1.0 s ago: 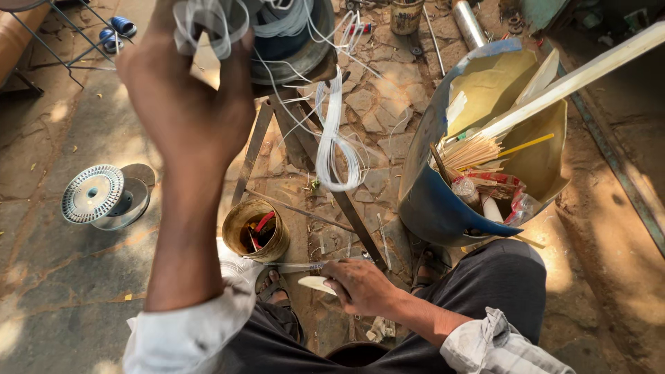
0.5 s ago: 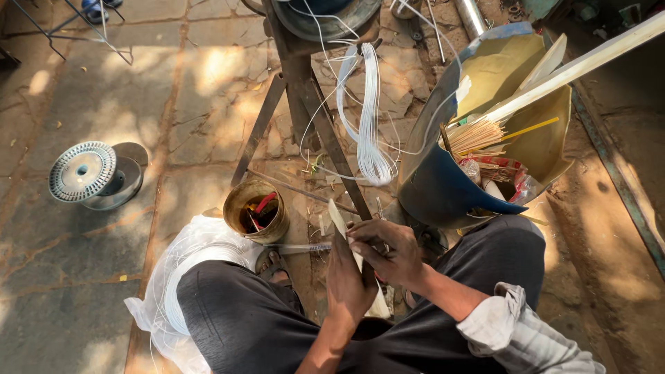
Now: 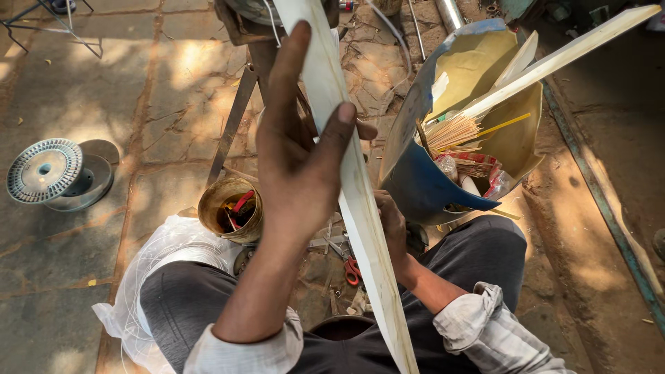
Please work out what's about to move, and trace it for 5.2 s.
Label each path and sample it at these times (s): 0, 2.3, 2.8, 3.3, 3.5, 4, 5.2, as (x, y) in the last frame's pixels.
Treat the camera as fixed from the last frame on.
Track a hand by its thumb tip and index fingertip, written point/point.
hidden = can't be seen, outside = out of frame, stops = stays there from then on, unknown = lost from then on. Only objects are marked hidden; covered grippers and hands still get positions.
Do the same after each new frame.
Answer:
long white plastic strip: (351, 177) hidden (337, 73) (319, 13) (319, 4) outside hidden
right hand: (358, 213)/(362, 199) (371, 233)/(345, 238) (346, 224)/(349, 210) (342, 225)/(345, 212) (341, 225)/(345, 213) (339, 222)/(344, 212) (335, 225)/(339, 213)

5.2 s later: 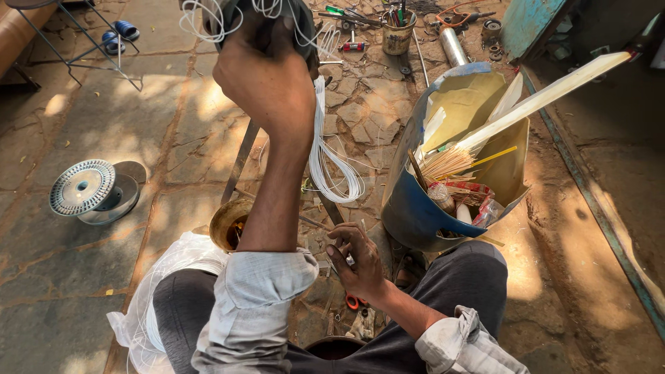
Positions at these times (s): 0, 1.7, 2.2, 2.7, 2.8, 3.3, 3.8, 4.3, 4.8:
coil of white wire: (328, 151) (328, 151) (328, 151) (328, 151) (328, 151) (325, 139) (375, 167) (358, 265) (337, 286)
left hand: (283, 22)/(275, 10) (227, 28)/(221, 37) unknown
right hand: (329, 246)/(332, 234) outside outside (393, 238)/(393, 214) (400, 172)/(395, 158) (397, 167)/(407, 150) (417, 184)/(445, 143) (359, 260)/(364, 254) (357, 306)/(357, 300)

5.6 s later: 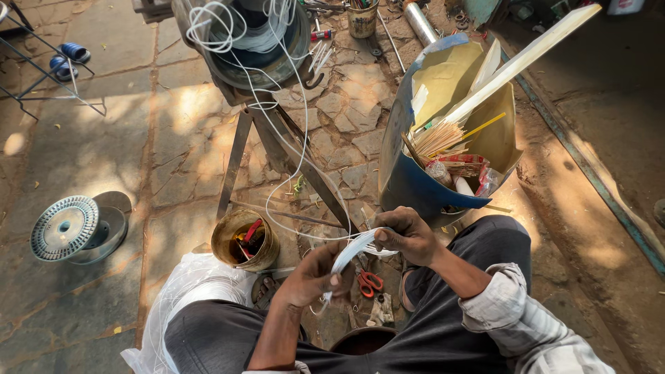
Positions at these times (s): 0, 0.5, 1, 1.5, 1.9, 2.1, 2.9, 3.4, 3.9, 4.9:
coil of white wire: (351, 255) (354, 253) (352, 245) (321, 257) (324, 270) (331, 261) (321, 260) (327, 268) (333, 274) (323, 253)
left hand: (342, 281)/(355, 259) (323, 279)/(354, 263) (318, 234)/(329, 223) (336, 264)/(338, 251) (346, 289)/(326, 272) (344, 286)/(261, 264) (340, 287)/(345, 272) (350, 309)/(344, 297) (358, 316)/(357, 294) (328, 257)/(326, 249)
right hand: (379, 235)/(383, 247) (385, 233)/(386, 248) (377, 235)/(379, 248) (350, 265)/(352, 248) (363, 316)/(346, 267) (370, 287)/(353, 263) (344, 306)/(332, 281) (309, 58)/(277, 39) (259, 88)/(268, 65) (352, 274)/(342, 244)

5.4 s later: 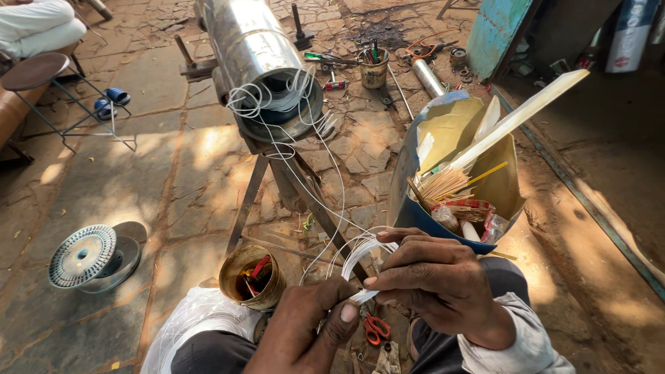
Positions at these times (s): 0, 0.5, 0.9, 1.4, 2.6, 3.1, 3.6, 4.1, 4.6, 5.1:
coil of white wire: (364, 265) (346, 252) (325, 271) (347, 276) (311, 274) (306, 265) (312, 270) stops
left hand: (354, 310)/(360, 303) (342, 291)/(345, 281) (354, 340)/(351, 320) (359, 328)/(357, 321) (265, 305)/(285, 309) (240, 287)/(257, 294) (244, 305)/(264, 292) (244, 302)/(261, 298) (243, 289)/(263, 293) (241, 284)/(258, 294)
right hand: (382, 301)/(374, 281) (354, 301)/(348, 272) (357, 339)/(349, 305) (363, 337)/(361, 303) (357, 265)/(356, 243) (354, 254)/(354, 235) (371, 258)/(372, 245) (369, 271)/(369, 253) (367, 275)/(358, 256) (370, 264)/(370, 248)

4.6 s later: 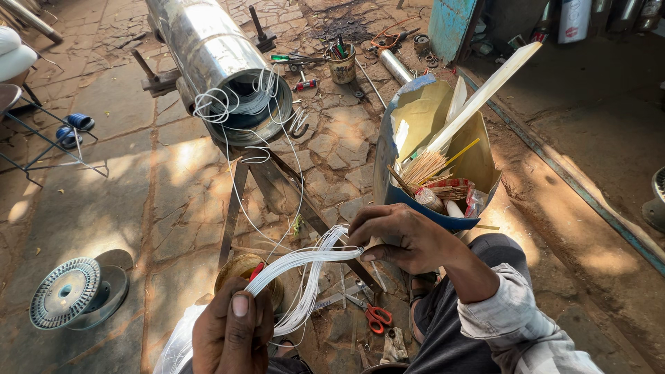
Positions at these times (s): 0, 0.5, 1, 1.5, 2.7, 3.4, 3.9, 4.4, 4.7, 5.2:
coil of white wire: (309, 270) (308, 265) (306, 258) (299, 248) (345, 260) (354, 277) (368, 271) (349, 263) (345, 259) (346, 256)
left hand: (242, 296)/(263, 298) (239, 292)/(258, 298) (232, 288)/(251, 303) (258, 278)/(276, 282) (335, 261)/(334, 259) (336, 275)/(343, 263) (363, 262)/(361, 252) (343, 250)/(346, 251) (349, 255)/(348, 244) (346, 258)/(343, 244)
right hand: (363, 264)/(353, 246) (365, 252)/(363, 237) (365, 246)/(363, 236) (409, 307)/(408, 288) (374, 287)/(355, 268) (361, 293)/(366, 280) (361, 249)/(370, 240) (355, 263)/(360, 253) (362, 260)/(365, 247) (360, 255)/(352, 235)

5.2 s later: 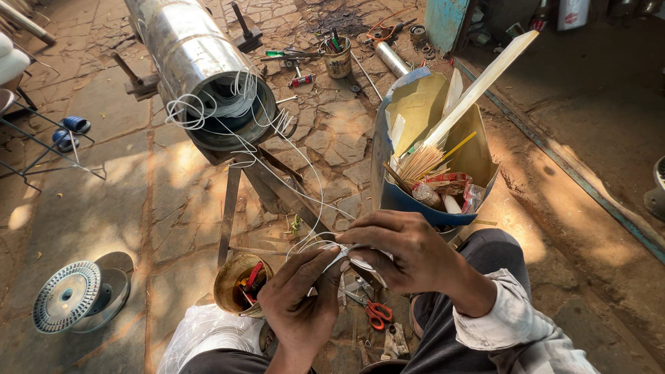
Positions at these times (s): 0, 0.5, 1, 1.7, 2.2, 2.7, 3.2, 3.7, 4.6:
coil of white wire: (338, 260) (341, 257) (323, 275) (327, 267) (340, 245) (331, 267) (342, 267) (388, 287) (384, 259)
left hand: (338, 261)/(334, 248) (334, 265)/(330, 256) (326, 259)/(326, 251) (332, 261)/(332, 251) (338, 269)/(339, 254) (333, 265)/(330, 259) (351, 295)/(368, 306) (329, 303)/(376, 336) (313, 233)/(335, 210)
right hand: (352, 258)/(344, 238) (350, 272)/(347, 250) (350, 266)/(337, 258) (351, 256)/(342, 247) (352, 263)/(355, 250) (350, 266)/(344, 250) (355, 297)/(347, 273) (501, 370)/(519, 369) (364, 320)/(362, 247)

